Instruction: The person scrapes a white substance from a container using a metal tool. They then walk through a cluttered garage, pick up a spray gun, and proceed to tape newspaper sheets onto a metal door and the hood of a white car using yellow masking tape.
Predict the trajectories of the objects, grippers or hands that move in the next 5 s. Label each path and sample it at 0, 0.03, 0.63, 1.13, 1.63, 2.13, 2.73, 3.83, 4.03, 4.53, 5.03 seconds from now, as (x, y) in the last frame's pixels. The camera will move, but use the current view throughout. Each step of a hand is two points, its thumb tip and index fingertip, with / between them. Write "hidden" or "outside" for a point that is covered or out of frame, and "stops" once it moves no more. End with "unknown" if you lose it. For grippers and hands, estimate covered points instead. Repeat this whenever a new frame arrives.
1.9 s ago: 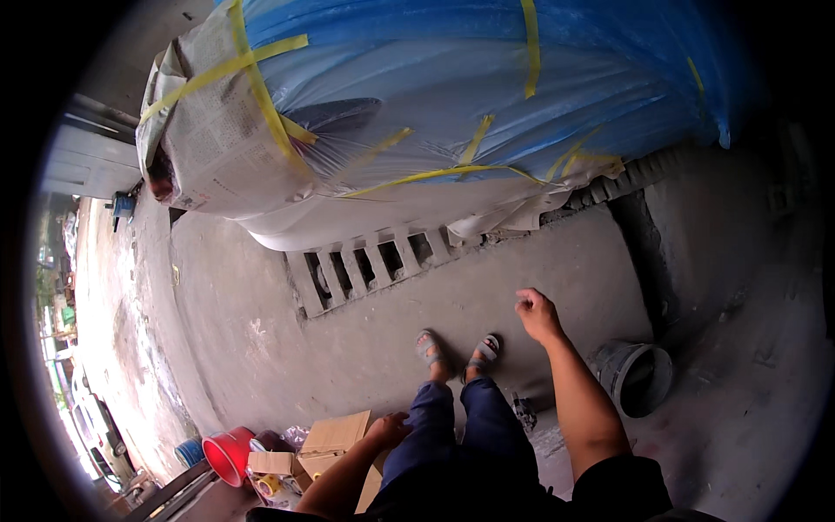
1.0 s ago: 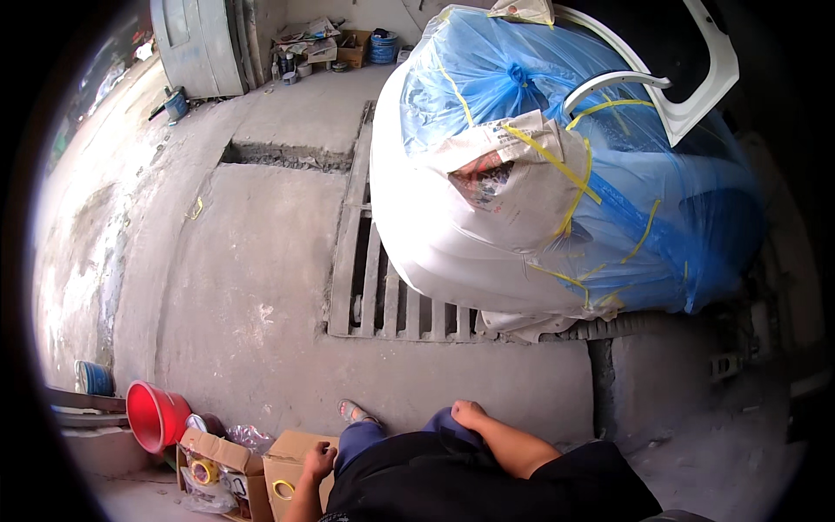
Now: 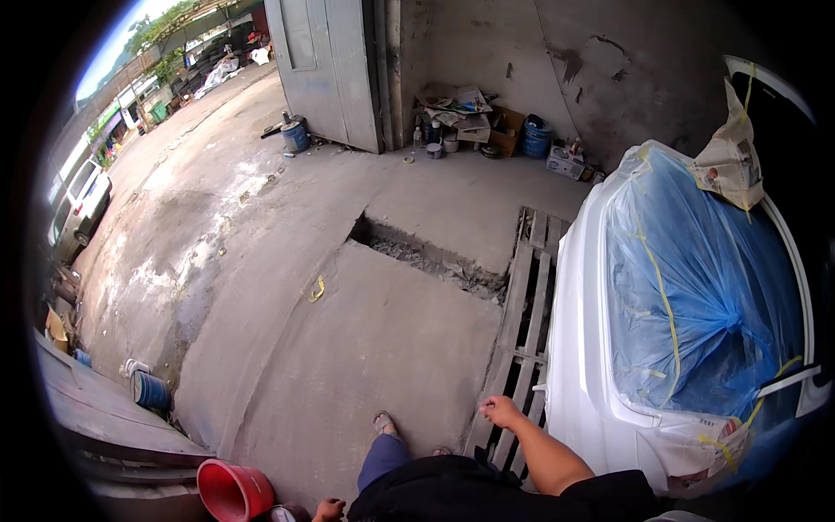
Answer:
yellow masking tape roll: outside outside outside outside outside outside outside outside outside (399, 409) (452, 284)
left hand: (343, 500)/(341, 501) (341, 495)/(338, 495) (339, 293)/(337, 296) (372, 230)/(368, 236) (412, 245)/(408, 248) (404, 329)/(403, 329) (435, 420)/(433, 416) unknown
right hand: (484, 413)/(484, 409) (478, 401)/(480, 399) (465, 384)/(465, 388) (366, 358)/(359, 359) (289, 322)/(289, 323) (267, 409)/(267, 409) (303, 501)/(305, 501) outside outside (413, 424)/(418, 418) (453, 300)/(460, 300)

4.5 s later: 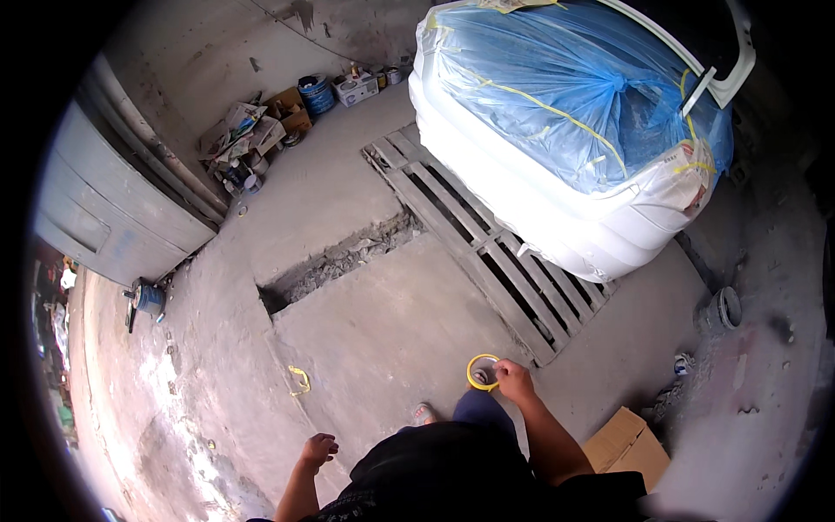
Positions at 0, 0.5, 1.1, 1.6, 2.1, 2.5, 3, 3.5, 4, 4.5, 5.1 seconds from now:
yellow masking tape roll: (484, 372) (400, 252) (326, 148) (295, 119) (300, 112) (288, 120) hidden hidden hidden (270, 105) (197, 72)
newspaper sheet with photo and blue panel: hidden (212, 148) (212, 148) (212, 148) (212, 148) (212, 148) (212, 148) (212, 148) (212, 147) (198, 112) (178, 97)
left hand: (330, 441)/(334, 439) (310, 399)/(316, 401) (256, 285)/(260, 288) (240, 217)/(241, 222) (237, 153)/(238, 157) (243, 149)/(243, 154) (245, 143)/(245, 144) (215, 163)/(212, 168) (206, 152)/(205, 155) (188, 118)/(187, 119) (158, 102)/(159, 104)
right hand: (501, 369)/(498, 362) (412, 262)/(415, 255) (325, 150)/(325, 152) (296, 122)/(298, 127) (296, 116)/(300, 118) (279, 121)/(282, 122) (276, 118)/(279, 120) (280, 119)/(284, 121) (273, 114)/(277, 115) (267, 108)/(269, 111) (197, 86)/(196, 89)

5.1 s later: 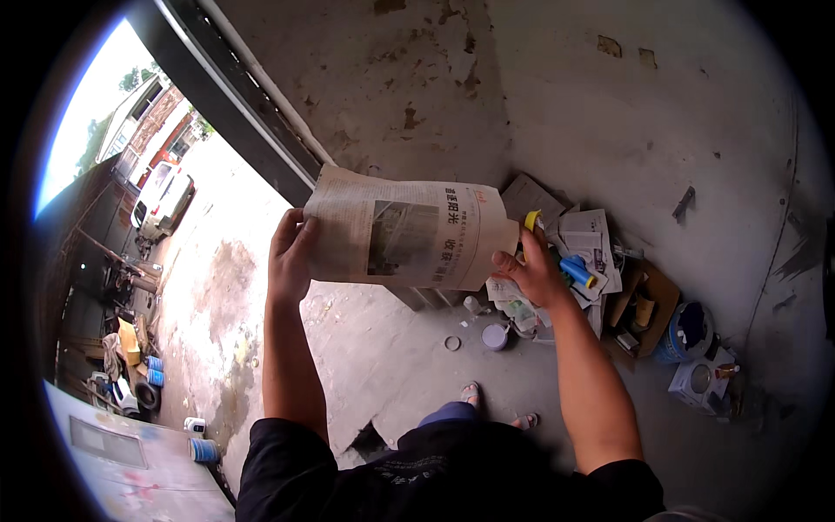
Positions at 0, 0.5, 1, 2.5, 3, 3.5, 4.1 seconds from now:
yellow masking tape roll: (531, 224) (342, 334) hidden hidden (305, 256) (313, 244) (256, 190)
newspaper sheet with photo and blue panel: (411, 235) (250, 289) (223, 330) (247, 244) (268, 210) (285, 167) (273, 157)
left hand: (310, 221)/(319, 219) (184, 307)/(185, 301) (173, 320)/(175, 317) (215, 203)/(217, 204) (237, 165)/(236, 162) (250, 132)/(242, 131) (253, 132)/(247, 130)
right hand: (496, 256)/(505, 228) (344, 305)/(339, 316) (245, 295)/(245, 304) (289, 253)/(293, 254) (304, 247)/(308, 247) (315, 233)/(317, 235) (251, 202)/(257, 194)

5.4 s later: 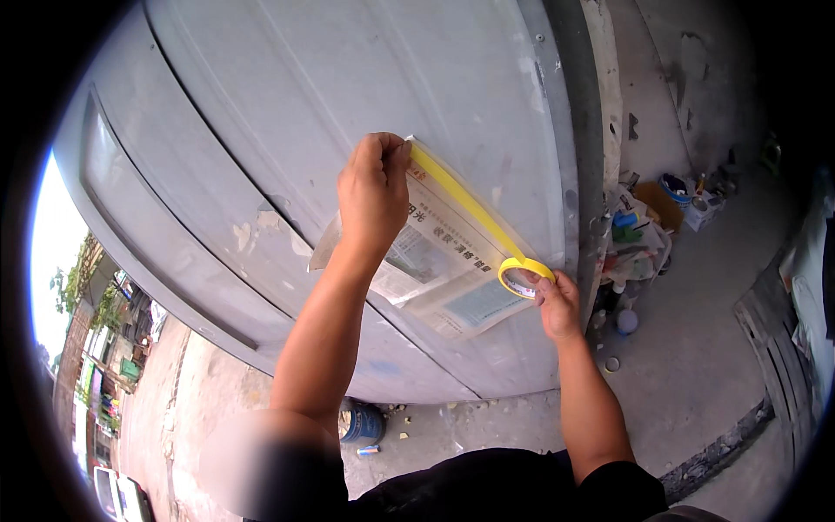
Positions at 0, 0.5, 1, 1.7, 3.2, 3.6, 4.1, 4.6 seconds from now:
yellow masking tape roll: (526, 277) (523, 272) (519, 272) (560, 311) (550, 301) (548, 317) (556, 359) (562, 397)
newspaper sheet with photo and blue panel: (431, 248) (429, 245) (429, 243) (450, 256) (429, 256) (449, 262) (452, 264) (449, 295)
left hand: (403, 150)/(396, 150) (402, 138)/(389, 128) (452, 215)/(459, 180) (459, 225)/(457, 180) (524, 319)/(544, 303) (552, 300)/(563, 296) (557, 315)/(555, 320) (573, 426)/(574, 422)
right hand: (543, 279)/(535, 278) (541, 265)/(532, 274) (539, 269)/(530, 275) (563, 308)/(569, 320) (559, 302)/(570, 307) (561, 324)/(566, 318) (569, 330)/(570, 327) (575, 383)/(579, 375)

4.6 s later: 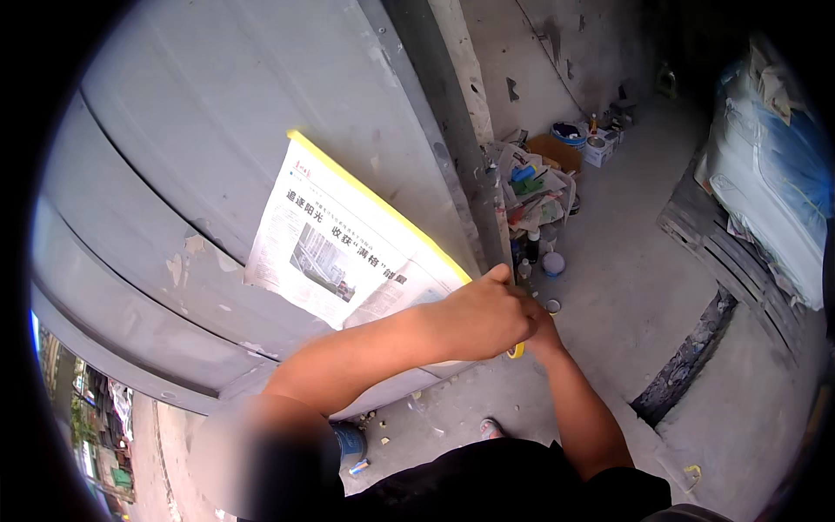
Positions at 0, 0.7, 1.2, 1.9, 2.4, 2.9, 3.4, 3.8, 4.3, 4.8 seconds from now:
yellow masking tape roll: (515, 347) (687, 471) outside hidden hidden hidden hidden hidden hidden hidden
newspaper sheet with photo and blue panel: (359, 254) (758, 464) hidden hidden hidden hidden hidden hidden hidden hidden
left hand: (512, 335)/(512, 332) (776, 433)/(782, 430) unknown
right hand: (511, 316)/(512, 308) (730, 471)/(732, 463) unknown

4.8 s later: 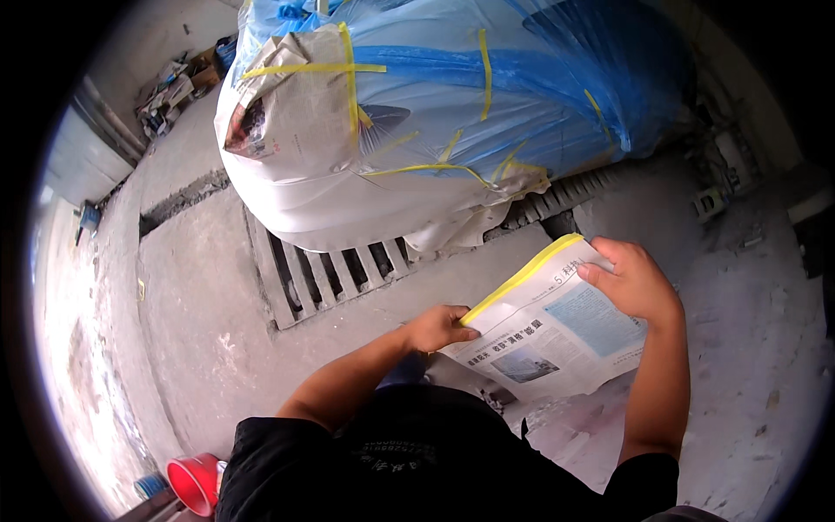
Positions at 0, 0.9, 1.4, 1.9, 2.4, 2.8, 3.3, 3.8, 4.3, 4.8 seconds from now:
newspaper sheet with photo and blue panel: (555, 326) (499, 224) (508, 234) (508, 223) (511, 223) (510, 236) (430, 348) (350, 456) (311, 503) outside
left hand: (474, 337)/(482, 320) (519, 242)/(515, 239) (519, 222)/(516, 219) (516, 217)/(515, 216) (518, 214)/(517, 213) (504, 250)/(503, 249) (437, 428)/(435, 427) outside outside outside
right hand: (582, 270)/(596, 269) (441, 187)/(441, 175) (433, 220)/(431, 209) (431, 224)/(428, 213) (433, 216)/(431, 205) (443, 212)/(444, 202) (337, 354)/(337, 339) (264, 441)/(263, 437) (255, 399)/(249, 393) (281, 370)/(282, 364)

